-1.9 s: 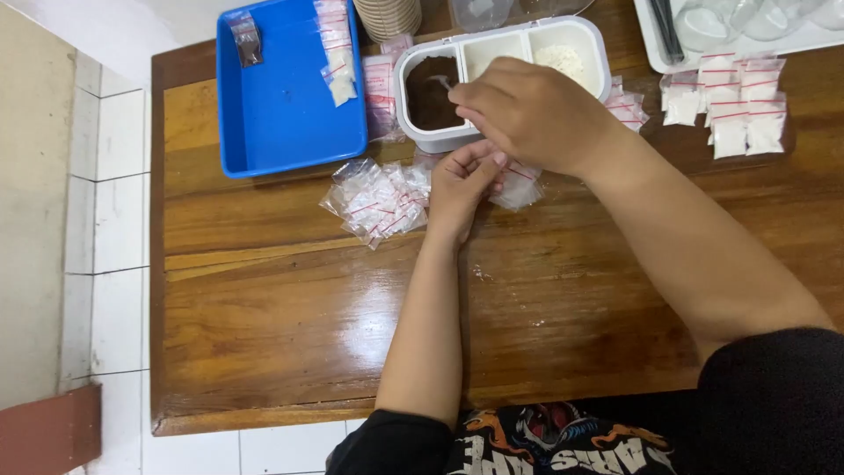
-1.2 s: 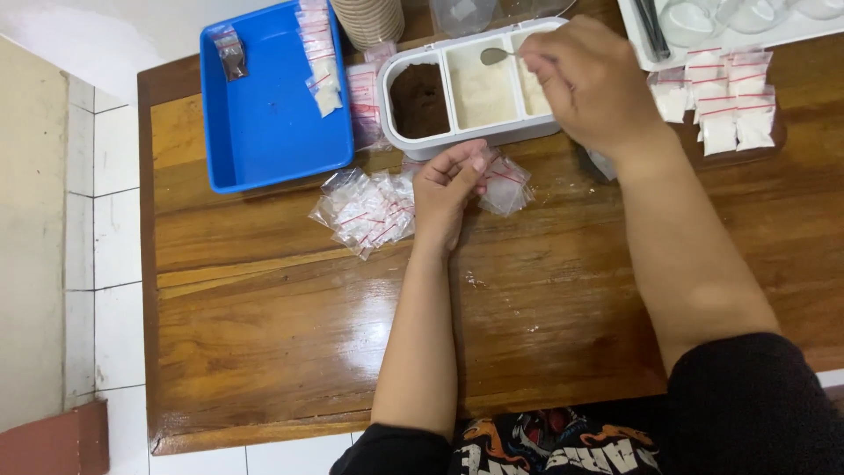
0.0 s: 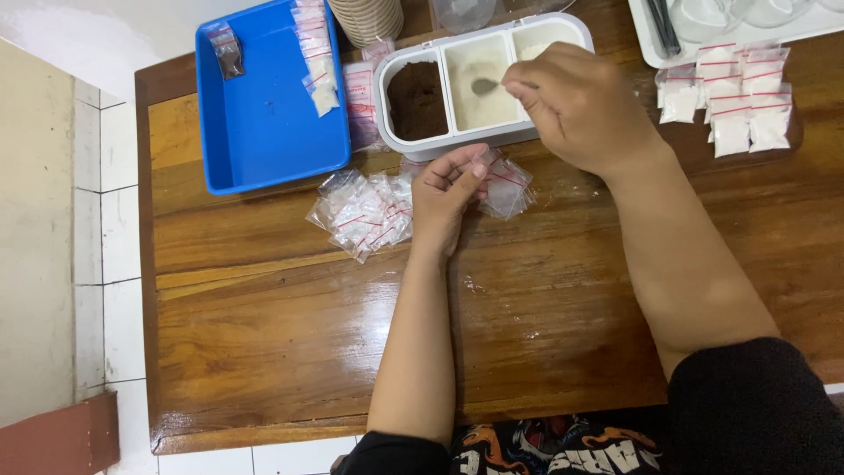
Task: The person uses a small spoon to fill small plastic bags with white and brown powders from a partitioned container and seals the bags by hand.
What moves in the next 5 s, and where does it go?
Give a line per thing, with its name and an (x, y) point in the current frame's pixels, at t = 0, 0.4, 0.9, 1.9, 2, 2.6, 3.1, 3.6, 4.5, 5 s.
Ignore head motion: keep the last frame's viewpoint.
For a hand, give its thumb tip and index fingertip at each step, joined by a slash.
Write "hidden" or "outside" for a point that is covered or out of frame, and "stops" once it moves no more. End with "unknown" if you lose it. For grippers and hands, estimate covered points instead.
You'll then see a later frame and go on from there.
small metal spoon: (502, 84) (482, 89) (504, 109) (558, 40) (559, 42) (561, 40) (573, 40) (570, 36) (568, 47) (583, 25)
small clear zip bag with red seal: (484, 161) (486, 162) (480, 160) (472, 161) (473, 161) (461, 163) (433, 86) (437, 77) (435, 78) (446, 88)
left hand: (483, 167)/(482, 148) (484, 167)/(484, 149) (477, 164)/(477, 147) (476, 165)/(473, 144) (474, 166)/(471, 144) (464, 170)/(454, 144) (452, 88)/(424, 65) (463, 80)/(435, 45) (458, 81)/(432, 48) (482, 91)/(456, 54)
right hand: (516, 79)/(512, 86) (508, 102)/(490, 102) (522, 94)/(509, 102) (622, 16)/(599, 16) (620, 19)/(595, 18) (625, 22)/(600, 14) (632, 21)/(612, 16) (633, 15)/(618, 8) (627, 18)/(611, 20) outside

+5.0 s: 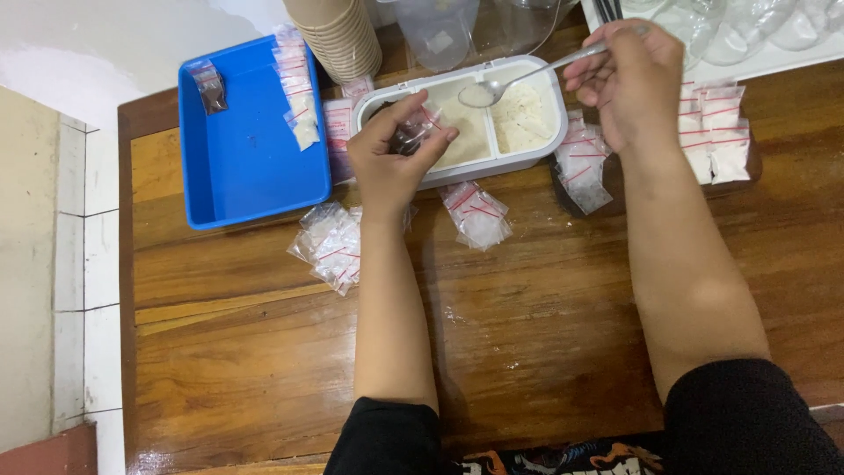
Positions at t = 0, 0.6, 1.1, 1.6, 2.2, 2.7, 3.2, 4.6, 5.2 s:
small metal spoon: (547, 67) (525, 56) (478, 43) (420, 41) (435, 39) (432, 43) hidden (452, 91) (470, 154)
small clear zip bag with red seal: (418, 128) (419, 129) (417, 121) (421, 110) (417, 121) (414, 120) (399, 109) (415, 122) (413, 120)
left hand: (452, 130)/(426, 96) (456, 132)/(430, 95) (455, 128)/(419, 82) (380, 97)/(417, 68) (390, 101)/(425, 77) (391, 101)/(421, 78) (389, 105)/(388, 82) (423, 134)/(411, 103) (422, 133)/(408, 102)
right hand: (606, 37)/(592, 41) (582, 9)/(563, 21) outside/(502, 7) (412, 11)/(438, 41) outside/(455, 26) outside/(442, 14) unknown

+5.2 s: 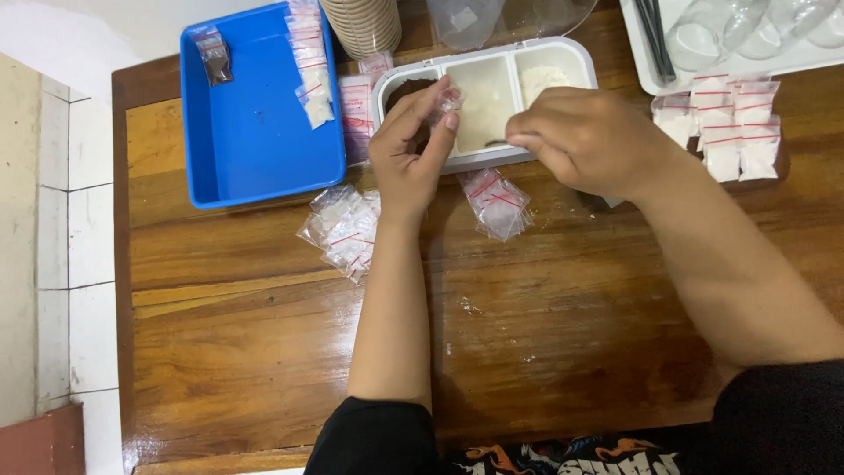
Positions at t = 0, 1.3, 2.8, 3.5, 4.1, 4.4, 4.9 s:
small metal spoon: (505, 142) (506, 84) (562, 71) stops
right hand: (519, 138)/(513, 137) (530, 58)/(515, 69) (620, 50)/(598, 54) (624, 47)/(606, 51) stops

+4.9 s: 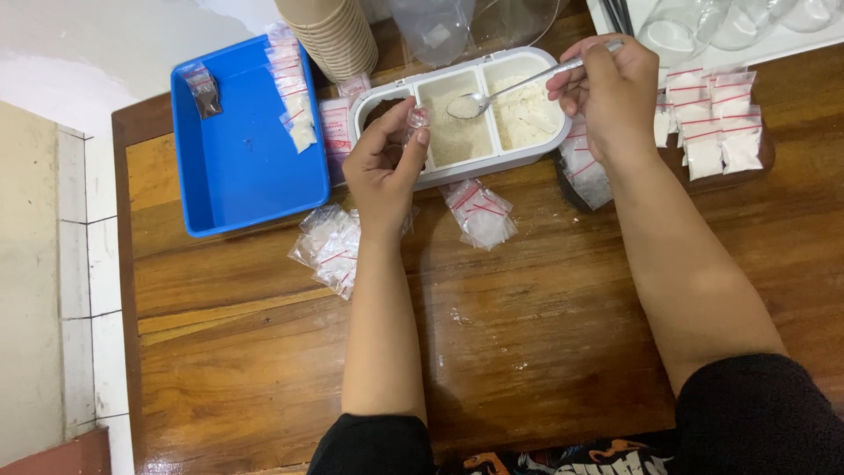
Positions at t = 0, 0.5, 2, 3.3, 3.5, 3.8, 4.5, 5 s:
small metal spoon: (530, 79) (532, 47) (406, 95) (452, 140) (456, 103) (463, 122) (473, 120) (501, 90)
small clear zip bag with red seal: (417, 120) (422, 125) (412, 133) (389, 114) (387, 113) (393, 120) stops
left hand: (422, 133)/(407, 103) (435, 136)/(419, 104) (435, 130)/(400, 100) (401, 119)/(390, 98) (396, 120)/(386, 96) (404, 121)/(389, 92) stops
right hand: (587, 54)/(568, 58) outside/(592, 0) (400, 56)/(408, 63) (467, 152)/(463, 161) (469, 116)/(470, 126) (484, 127)/(472, 127) (491, 132)/(484, 144) (543, 61)/(520, 72)

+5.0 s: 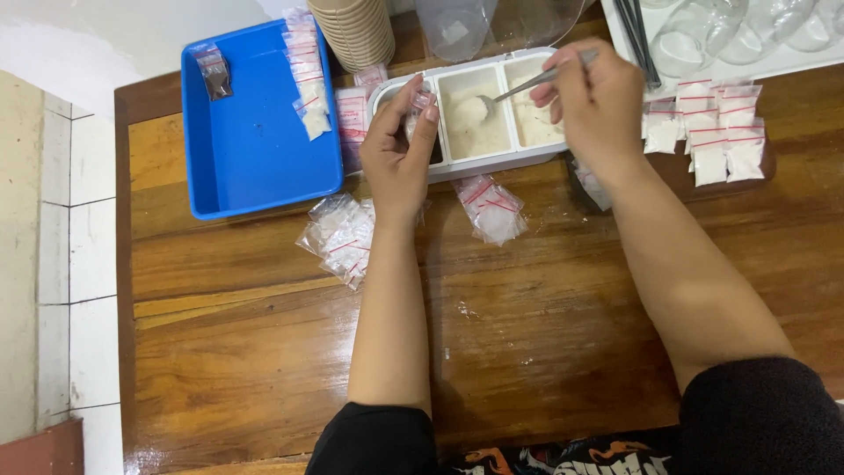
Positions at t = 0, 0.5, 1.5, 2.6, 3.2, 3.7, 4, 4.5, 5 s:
small metal spoon: (524, 86) (553, 73) (554, 76) (555, 75) (569, 62) (535, 44) (502, 49) (457, 51) (501, 110)
small clear zip bag with red seal: (417, 115) (420, 114) (423, 114) (425, 114) (431, 122) (434, 127) (437, 125) (432, 125) (431, 119)
left hand: (431, 111)/(417, 80) (434, 111)/(419, 78) (442, 113)/(425, 79) (442, 113)/(425, 79) (453, 120)/(430, 81) (459, 123)/(437, 82) (460, 123)/(437, 83) (454, 118)/(427, 81) (454, 116)/(421, 77)
right hand: (568, 60)/(544, 69) (612, 52)/(590, 58) (612, 57)/(594, 58) (613, 58)/(592, 58) (632, 38)/(615, 39) outside/(580, 7) outside/(529, 11) outside/(484, 32) (527, 111)/(509, 117)

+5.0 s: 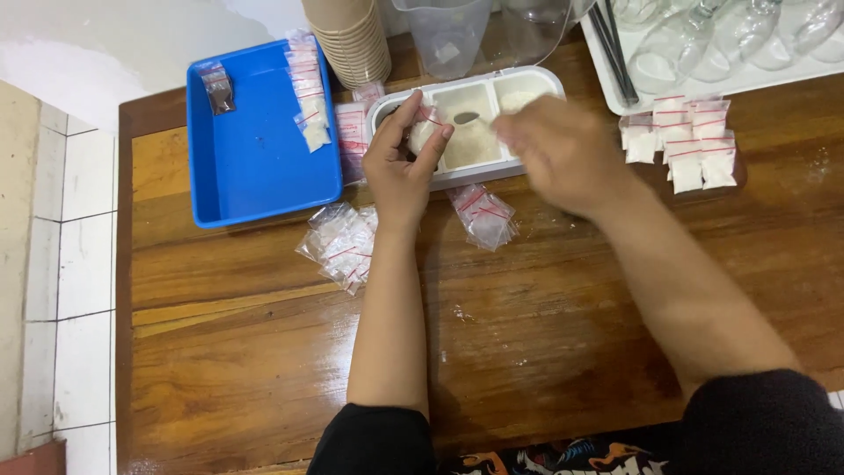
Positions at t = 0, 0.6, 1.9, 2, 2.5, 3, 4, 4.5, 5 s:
small metal spoon: (491, 123) (506, 178) stops
small clear zip bag with red seal: (426, 132) (485, 141) (511, 133) (510, 137) (510, 142) (511, 143) (510, 147) (514, 147) (519, 153)
left hand: (448, 129)/(417, 93) (517, 146)/(487, 95) (507, 130)/(511, 123) (507, 131)/(506, 121) (489, 124)/(496, 113) (487, 123)/(492, 120) (504, 134)/(509, 130) (497, 132)/(505, 136) (506, 138)/(513, 139)
right hand: (515, 124)/(498, 130) (501, 132)/(507, 123) (525, 124)/(529, 121) (523, 127)/(525, 124) (523, 125)/(527, 119) (523, 120)/(525, 116) (521, 131)/(524, 133) (534, 126)/(535, 135) (531, 136)/(534, 138)

